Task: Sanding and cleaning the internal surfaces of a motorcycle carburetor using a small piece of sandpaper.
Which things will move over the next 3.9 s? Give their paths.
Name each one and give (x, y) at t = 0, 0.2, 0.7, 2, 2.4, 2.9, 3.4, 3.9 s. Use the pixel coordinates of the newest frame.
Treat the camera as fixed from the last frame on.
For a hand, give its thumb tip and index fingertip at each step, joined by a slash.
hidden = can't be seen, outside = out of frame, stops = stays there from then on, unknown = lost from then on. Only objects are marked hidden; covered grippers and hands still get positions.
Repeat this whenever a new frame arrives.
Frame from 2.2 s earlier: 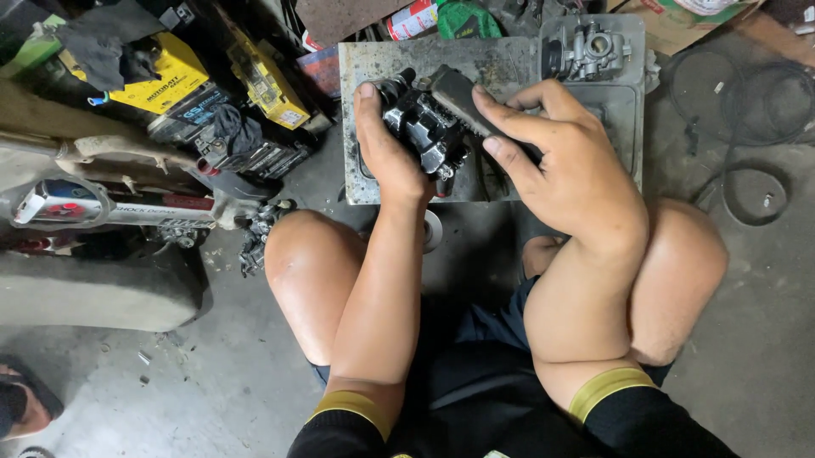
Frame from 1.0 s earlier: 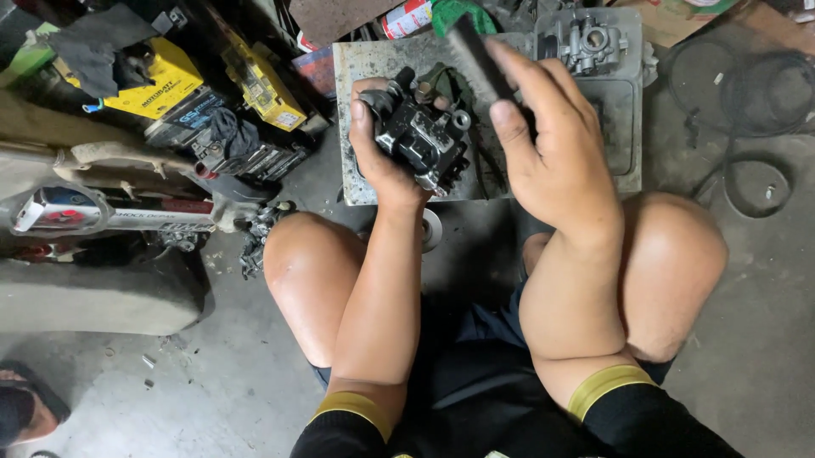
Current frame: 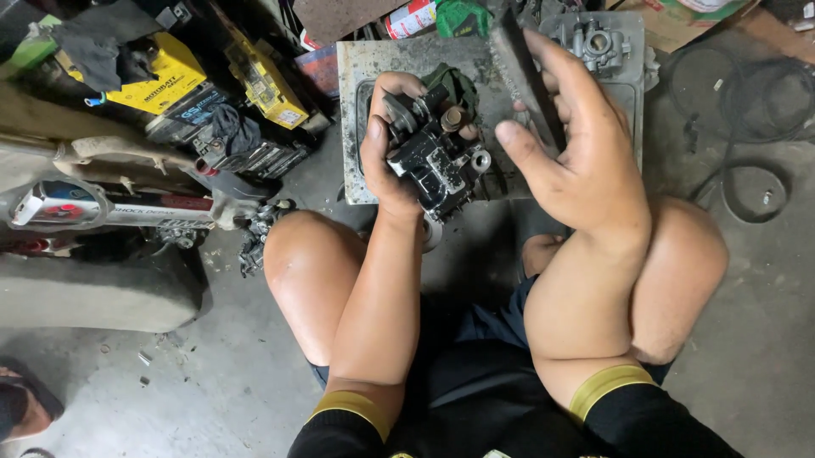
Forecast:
black metal brake caliper: (430, 150) (435, 156) (428, 145) (427, 119) (434, 111) (460, 103) (489, 88) (459, 106)
black-handled wire brush: (527, 83) (504, 109) (504, 101) (499, 104) (495, 104) (513, 77) (571, 45) (522, 71)
left hand: (377, 120)/(417, 98) (390, 120)/(433, 95) (369, 109)/(414, 96) (365, 87)/(399, 56) (368, 86)/(401, 52) (395, 83)/(407, 45) (470, 108)/(445, 39) (431, 86)/(431, 50)
right hand: (508, 134)/(527, 40) (496, 140)/(493, 67) (498, 128)/(496, 62) (473, 151)/(489, 75) (466, 150)/(494, 68) (482, 123)/(504, 74) (538, 76)/(541, 40) (490, 102)/(504, 77)

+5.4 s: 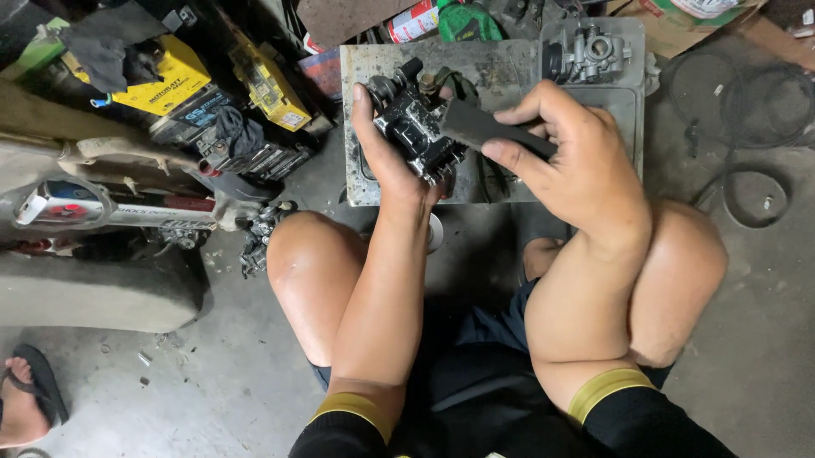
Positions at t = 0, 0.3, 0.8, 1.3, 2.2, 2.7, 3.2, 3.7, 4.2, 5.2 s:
black metal brake caliper: (415, 125) (428, 124) (429, 126) (437, 131) (438, 130) (446, 143) (454, 144) (451, 141) (447, 140) (443, 147)
black-handled wire brush: (494, 132) (498, 123) (492, 151) (499, 140) (485, 109) (510, 104) (504, 109) (505, 107) (509, 109) (511, 127)
left hand: (355, 92)/(411, 71) (372, 85)/(425, 72) (377, 81)/(437, 75) (387, 85)/(446, 81) (388, 98)/(421, 83) (405, 90)/(458, 88) (414, 95)/(443, 85) (412, 88)/(448, 84) (403, 89)/(436, 87) (401, 99)/(431, 96)
right hand: (494, 155)/(513, 126) (495, 141)/(512, 116) (490, 170)/(507, 141) (495, 158)/(512, 129) (484, 132)/(510, 104) (511, 124)/(528, 98) (498, 130)/(521, 104) (501, 128)/(518, 102) (502, 129)/(526, 102) (514, 144)/(527, 117)

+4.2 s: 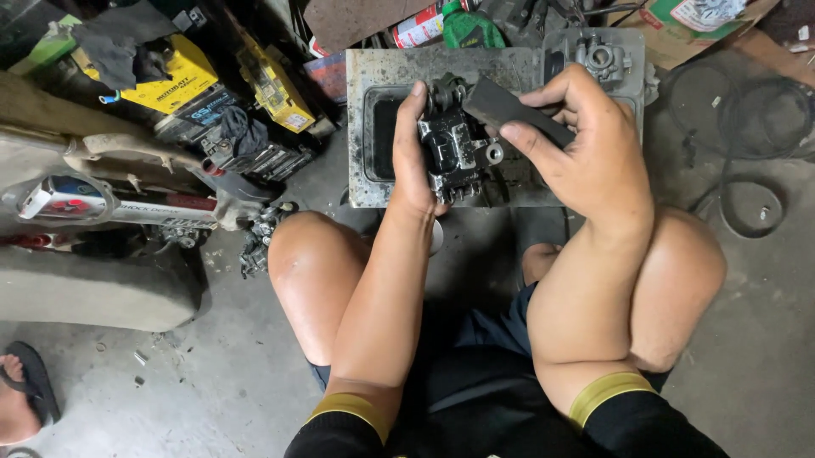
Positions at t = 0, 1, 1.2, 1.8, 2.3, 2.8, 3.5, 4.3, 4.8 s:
black metal brake caliper: (453, 144) (449, 151) (455, 151) (436, 152) (434, 148) (432, 152) (435, 147) (424, 132) (424, 127)
black-handled wire brush: (516, 114) (518, 132) (511, 131) (503, 131) (498, 120) (505, 114) (505, 112) (503, 137) (505, 127)
left hand: (412, 93)/(443, 91) (409, 102)/(438, 100) (417, 103)/(451, 99) (397, 101)/(459, 100) (400, 101)/(466, 104) (397, 98)/(464, 107) (391, 94)/(464, 110) (371, 98)/(425, 80) (366, 98)/(416, 75)
right hand: (509, 134)/(533, 108) (520, 149)/(534, 123) (512, 150)/(527, 123) (500, 151)/(520, 122) (492, 138)/(512, 114) (499, 128)/(519, 105) (502, 131)/(521, 107) (499, 155)/(516, 128) (502, 146)/(521, 121)

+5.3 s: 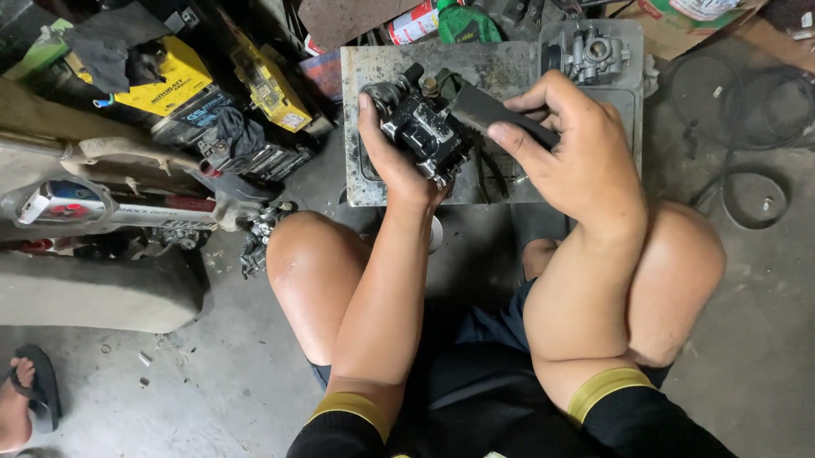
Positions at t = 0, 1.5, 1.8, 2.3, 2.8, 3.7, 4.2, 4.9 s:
black metal brake caliper: (420, 127) (408, 126) (416, 126) (419, 114) (433, 127) (447, 133) stops
black-handled wire brush: (500, 118) (488, 140) (501, 127) (467, 156) (489, 129) (490, 131) (493, 116) (492, 120)
left hand: (361, 98)/(414, 78) (351, 102)/(394, 80) (357, 102)/(405, 78) (358, 101)/(397, 76) (380, 98)/(419, 86) (403, 100)/(428, 87) stops
right hand: (498, 136)/(516, 114) (487, 158)/(503, 133) (503, 145)/(517, 119) (462, 172)/(476, 144) (485, 147)/(504, 121) (490, 150)/(506, 124) (494, 133)/(509, 112) (493, 137)/(507, 117)

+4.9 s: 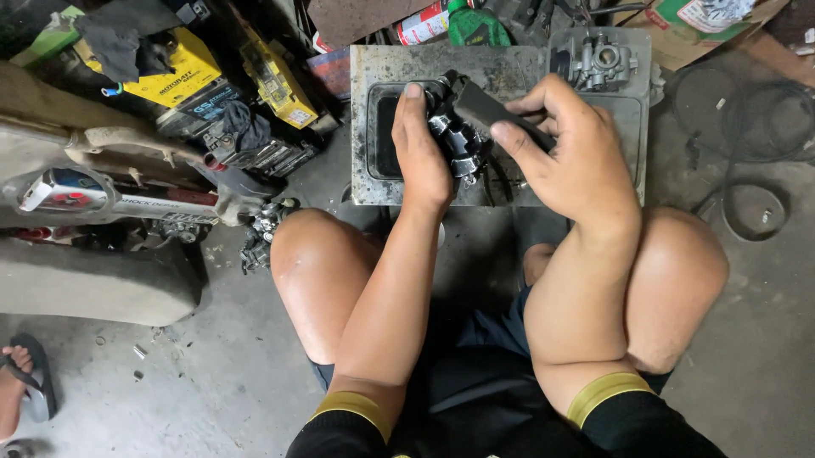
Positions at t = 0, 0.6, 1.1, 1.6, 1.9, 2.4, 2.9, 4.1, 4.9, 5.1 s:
black metal brake caliper: (453, 130) (431, 132) (424, 132) (415, 137) (407, 136) (424, 145) (433, 152) (459, 153) (432, 140) (423, 136)
black-handled wire brush: (502, 118) (481, 105) (468, 116) (465, 117) (455, 127) (481, 119) (498, 110) (498, 105) (535, 90) (529, 102)
left hand: (412, 97)/(441, 87) (380, 97)/(415, 89) (376, 100)/(412, 92) (361, 105)/(403, 88) (354, 107)/(396, 88) (372, 112)/(408, 97) (387, 107)/(425, 96) (433, 112)/(464, 103) (383, 101)/(424, 92) (362, 90)/(404, 78)
right hand: (502, 135)/(517, 115) (479, 123)/(498, 103) (469, 135)/(482, 113) (461, 141)/(480, 112) (448, 149)/(470, 120) (470, 141)/(493, 112) (486, 137)/(511, 100) (495, 127)/(513, 99) (529, 103)/(554, 86) (526, 112)/(553, 97)

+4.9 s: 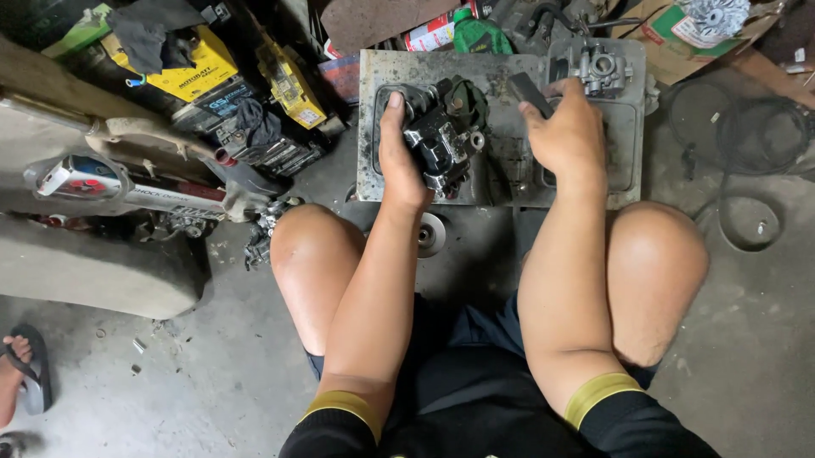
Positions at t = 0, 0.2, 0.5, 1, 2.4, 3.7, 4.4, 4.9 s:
black metal brake caliper: (437, 140) (428, 137) (428, 138) (428, 141) (467, 133) (435, 123) (423, 136) (423, 136)
black-handled wire brush: (535, 99) (530, 112) (514, 120) (502, 122) hidden hidden hidden hidden
left hand: (392, 102)/(431, 96) (373, 91)/(412, 82) (372, 89)/(410, 83) (372, 93)/(411, 86) (413, 92)/(474, 98) (379, 105)/(429, 59) (358, 98)/(411, 109) (360, 106)/(405, 107)
right hand: (529, 110)/(553, 96) (527, 121)/(553, 108) (510, 149)/(531, 118) (510, 138)/(526, 111) (496, 88)/(503, 94) (480, 122)/(481, 105) (478, 131)/(477, 130) (474, 131)/(476, 127)

